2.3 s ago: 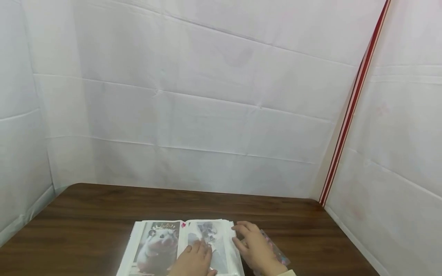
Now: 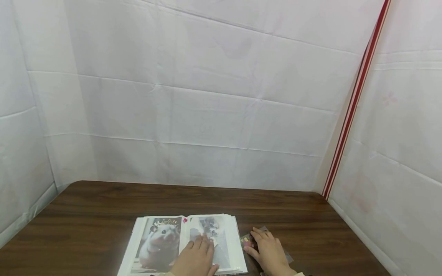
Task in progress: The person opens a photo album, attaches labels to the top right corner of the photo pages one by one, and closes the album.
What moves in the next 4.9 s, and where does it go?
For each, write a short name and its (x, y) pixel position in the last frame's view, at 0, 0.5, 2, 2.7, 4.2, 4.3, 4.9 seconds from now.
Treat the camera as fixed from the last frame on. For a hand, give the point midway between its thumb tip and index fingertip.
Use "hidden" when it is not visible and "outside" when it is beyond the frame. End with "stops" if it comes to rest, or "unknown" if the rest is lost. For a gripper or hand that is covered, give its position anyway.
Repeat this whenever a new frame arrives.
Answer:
clear sticker sheet: (264, 249) (264, 250) (255, 256) stops
left hand: (211, 248) (212, 248) (234, 239) stops

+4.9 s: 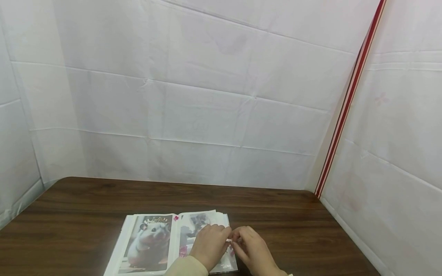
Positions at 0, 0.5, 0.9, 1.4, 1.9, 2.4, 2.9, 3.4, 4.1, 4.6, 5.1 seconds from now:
clear sticker sheet: (242, 256) (244, 255) (255, 259) (254, 259) (253, 260) (249, 262) (248, 262) (248, 263) (248, 265) stops
left hand: (224, 235) (226, 231) (228, 249) (227, 252) (228, 253) (228, 250) (228, 254) stops
right hand: (227, 237) (231, 235) (233, 240) (233, 242) (231, 245) (233, 245) (232, 247) (231, 249) (231, 249) (231, 250) (233, 247)

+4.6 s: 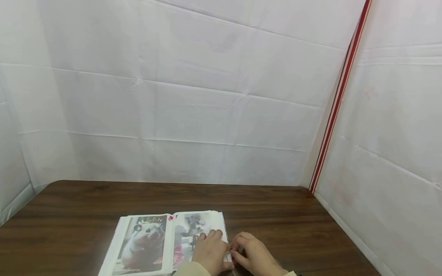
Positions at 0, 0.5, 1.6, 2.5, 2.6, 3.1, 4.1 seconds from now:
small yellow label: hidden hidden (233, 247) (241, 237) (241, 237) (240, 240) hidden
left hand: (226, 255) (225, 254) (230, 275) (232, 272) (232, 272) (229, 270) unknown
right hand: (226, 248) (228, 245) (230, 243) (239, 233) stops

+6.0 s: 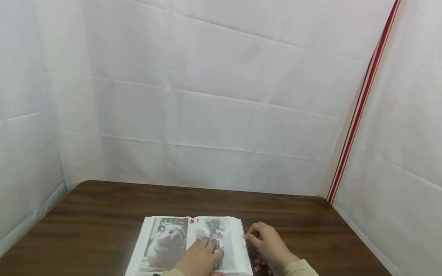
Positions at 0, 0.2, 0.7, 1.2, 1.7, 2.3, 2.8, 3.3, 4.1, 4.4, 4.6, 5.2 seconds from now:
small yellow label: (244, 236) (237, 228) (230, 219) stops
right hand: (241, 232) (234, 225) (226, 216) (224, 214) (224, 214) (223, 216) (225, 212) (229, 213) (237, 238) stops

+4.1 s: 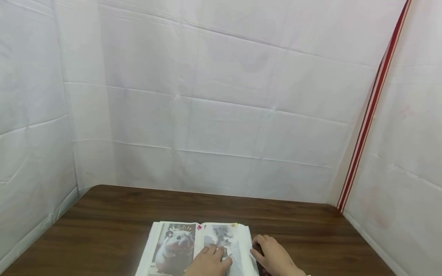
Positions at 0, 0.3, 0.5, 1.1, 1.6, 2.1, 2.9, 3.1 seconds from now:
small yellow label: (235, 225) (235, 225) (235, 225) (235, 225) (235, 225) (235, 225) (231, 209) hidden
left hand: (229, 272) (227, 269) (227, 267) (233, 261) (240, 272) outside (229, 246) unknown

